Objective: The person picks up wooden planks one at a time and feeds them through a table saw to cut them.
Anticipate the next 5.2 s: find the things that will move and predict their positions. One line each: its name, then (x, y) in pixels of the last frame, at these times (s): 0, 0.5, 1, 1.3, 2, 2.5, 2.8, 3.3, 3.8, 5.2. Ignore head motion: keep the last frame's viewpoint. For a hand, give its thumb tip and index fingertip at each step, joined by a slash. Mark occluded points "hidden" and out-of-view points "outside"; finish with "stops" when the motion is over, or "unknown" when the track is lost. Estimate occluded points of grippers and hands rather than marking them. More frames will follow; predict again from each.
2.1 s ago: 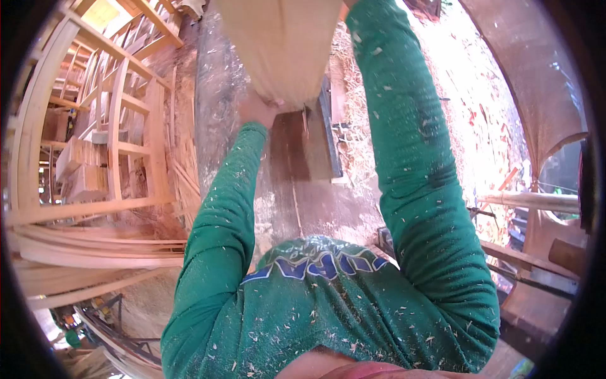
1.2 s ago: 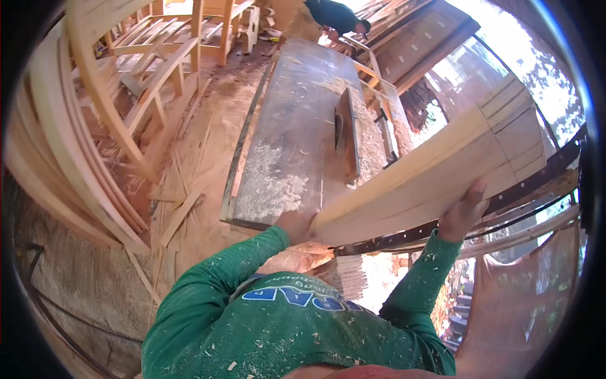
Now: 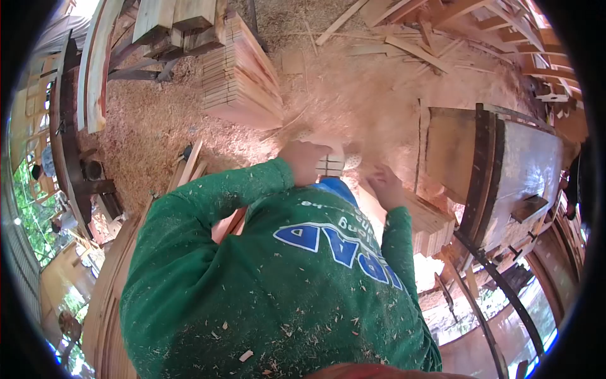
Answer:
curved wooden plank with slotted ends: (329, 155) (244, 143) (233, 132) (231, 118) (244, 76) hidden hidden hidden hidden hidden
curved wooden plank with slotted ends: hidden hidden hidden hidden hidden (410, 245) (411, 240) (394, 231) (432, 185) (524, 173)
left hand: (315, 174)/(329, 154) (244, 162)/(247, 143) (227, 146)/(234, 131) (233, 143)/(234, 120) (269, 122)/(267, 118) (360, 153)/(360, 145) (378, 176)/(380, 164) (350, 160)/(350, 148) (365, 109)/(360, 105) (541, 78)/(530, 85)
right hand: (368, 180)/(376, 169) (354, 220)/(356, 217) (362, 199)/(364, 194) (362, 200)/(364, 197) (367, 204)/(369, 202) (408, 250)/(418, 247) (407, 245)/(418, 243) (387, 247)/(390, 238) (434, 209)/(439, 206) (487, 243)/(496, 250)

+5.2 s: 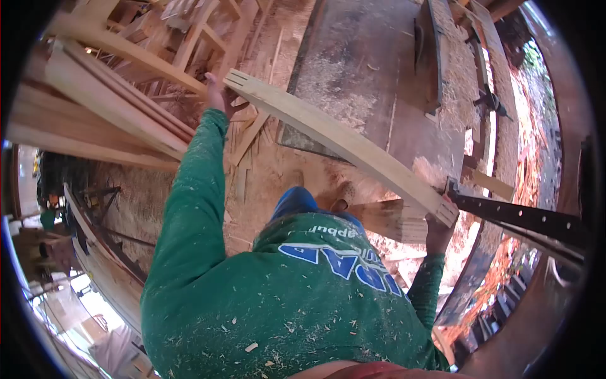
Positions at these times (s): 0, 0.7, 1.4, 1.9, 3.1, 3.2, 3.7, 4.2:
curved wooden plank with slotted ends: (341, 137) (351, 143) (335, 134) (347, 157) (385, 204) (407, 213) (567, 116) (511, 40)
left hand: (206, 73)/(233, 75) (239, 95)/(239, 73) (225, 66)/(237, 71) (270, 57)/(264, 64) (345, 181)/(379, 177) (365, 180)/(398, 174) (444, 104)/(459, 73) (404, 76)/(405, 52)
right hand: (425, 215)/(446, 197) (424, 232)/(435, 222) (413, 206)/(431, 197) (417, 224)/(414, 226) (456, 333)/(473, 308) (465, 345)/(487, 322) unknown

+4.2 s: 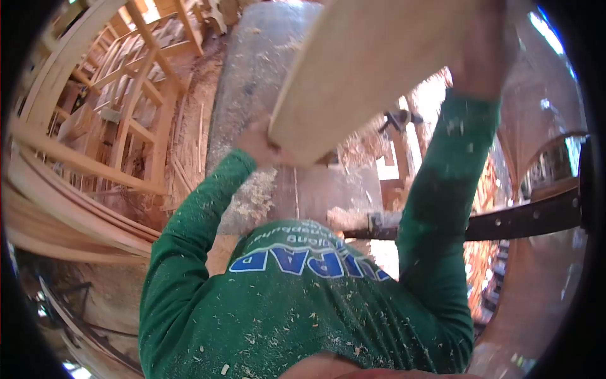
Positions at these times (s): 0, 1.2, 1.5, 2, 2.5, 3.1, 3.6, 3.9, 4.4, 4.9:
curved wooden plank with slotted ends: (365, 71) (308, 72) (307, 73) (306, 70) (308, 57) (316, 35) (326, 14) (382, 95) (366, 171) (203, 179)
left hand: (283, 150)/(279, 126) (298, 109)/(290, 98) (299, 106)/(287, 94) (299, 98)/(285, 85) (300, 87)/(285, 76) (298, 83)/(285, 70) (297, 128)/(283, 112) (283, 164)/(279, 158) (258, 154)/(276, 151) (121, 180)/(132, 155)
right hand: (489, 2)/outside (350, 19)/(359, 22) (343, 22)/(353, 25) (334, 22)/(344, 25) (327, 17)/(339, 20) outside outside (425, 5)/outside (491, 170)/(454, 132) (355, 190)/(340, 189)

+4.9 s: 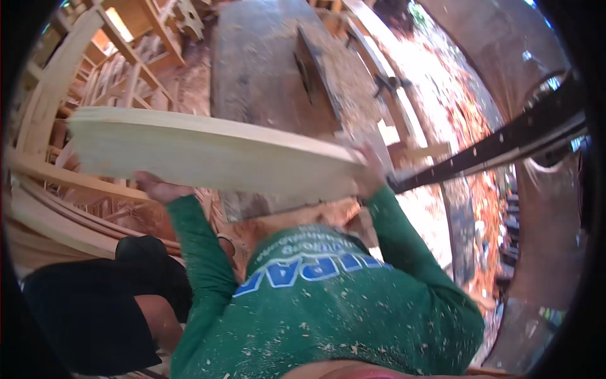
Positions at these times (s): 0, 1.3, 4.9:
curved wooden plank with slotted ends: (223, 156) (220, 170) hidden
left hand: (137, 174)/(145, 150) (118, 205)/(117, 173) unknown
right hand: (366, 147)/(351, 148) (345, 175)/(346, 178) unknown

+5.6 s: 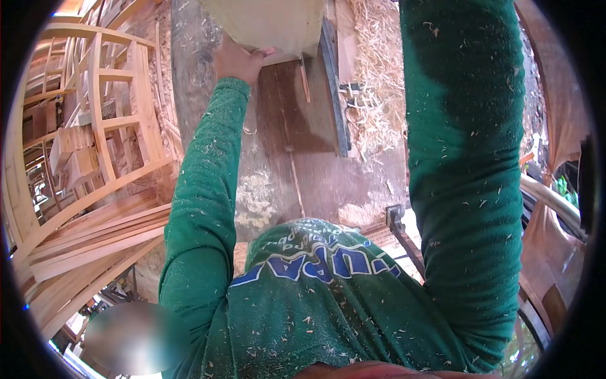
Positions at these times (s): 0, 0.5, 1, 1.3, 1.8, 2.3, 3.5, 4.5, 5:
curved wooden plank with slotted ends: hidden hidden outside outside (131, 370) outside (276, 341) (298, 333) (294, 330)

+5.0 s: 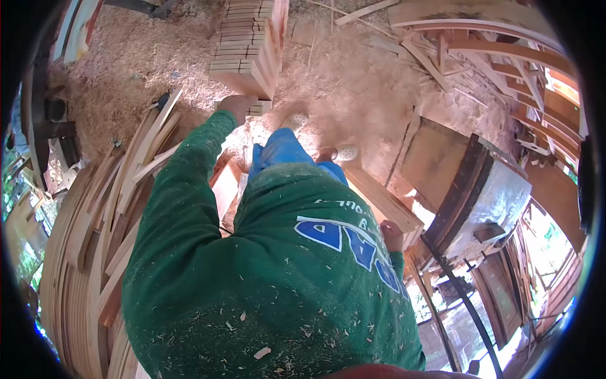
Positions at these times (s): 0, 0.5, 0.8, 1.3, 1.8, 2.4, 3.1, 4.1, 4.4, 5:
curved wooden plank with slotted ends: (256, 107) (250, 92) (245, 92) (250, 98) (257, 101) hidden hidden hidden hidden hidden
curved wooden plank with slotted ends: hidden hidden hidden hidden hidden (397, 240) (389, 218) (469, 225) (471, 283) (506, 272)
left hand: (243, 111)/(253, 99) (244, 108)/(248, 83) (242, 111)/(239, 84) (252, 110)/(247, 82) (316, 135)/(315, 128) (369, 164)/(372, 153) (366, 147)/(365, 134) (502, 198)/(493, 199) (493, 238)/(482, 240) (510, 216)/(509, 210)
right hand: (381, 223)/(381, 220) (377, 215)/(378, 211) (373, 212)/(375, 210) (369, 211)/(369, 209) (378, 222)/(382, 223) (391, 248)/(402, 246) (383, 236)/(386, 231) (401, 302)/(402, 293) (437, 344)/(444, 336) (491, 346)/(492, 332)

